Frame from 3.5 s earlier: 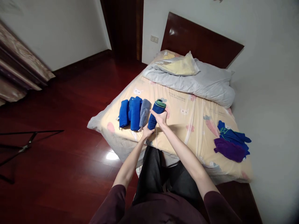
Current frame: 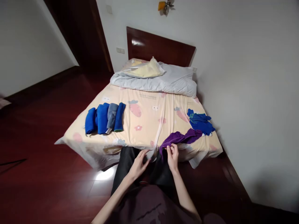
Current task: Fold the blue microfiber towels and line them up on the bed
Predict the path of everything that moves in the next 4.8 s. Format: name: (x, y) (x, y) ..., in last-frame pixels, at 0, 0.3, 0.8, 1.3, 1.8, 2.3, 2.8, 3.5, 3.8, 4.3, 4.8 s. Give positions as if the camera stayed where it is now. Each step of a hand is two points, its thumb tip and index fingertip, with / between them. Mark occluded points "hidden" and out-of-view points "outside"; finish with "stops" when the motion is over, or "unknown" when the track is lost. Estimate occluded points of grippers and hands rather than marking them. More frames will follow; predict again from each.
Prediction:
purple towel: (179, 138) (171, 144) (171, 147) (169, 147) (165, 151) (163, 159) (164, 160) (161, 162) (157, 165) (148, 165) (144, 161)
left hand: (150, 159)/(151, 150) (156, 161)/(163, 157) (146, 171)/(155, 166) (142, 167)/(150, 162) (136, 159)/(139, 154) (150, 175)/(153, 173) (138, 168)/(144, 167) (121, 170)/(132, 166) (115, 168)/(127, 162) (107, 164)/(112, 169) (93, 159)/(97, 166)
right hand: (169, 146)/(169, 145) (158, 162)/(158, 154) (152, 170)/(150, 161) (162, 163)/(158, 159) (163, 162)/(162, 164) (153, 176)/(152, 178) (153, 177)/(153, 174) (149, 183)/(152, 180) (144, 183)/(145, 180) (147, 178)/(148, 180) (159, 169)/(159, 170)

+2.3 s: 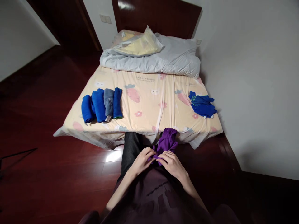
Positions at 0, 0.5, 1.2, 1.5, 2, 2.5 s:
purple towel: (166, 142) (167, 144) (165, 146) (160, 149) (151, 150) (147, 145)
left hand: (155, 157)/(157, 156) (142, 152)/(148, 151) (125, 156)/(136, 152) (119, 154)/(130, 148) (110, 151)/(116, 156) (94, 148)/(100, 154)
right hand: (157, 159)/(156, 160) (157, 159)/(157, 157) (154, 164)/(156, 162) (149, 165)/(150, 162) (152, 160)/(153, 161) (162, 151)/(162, 152)

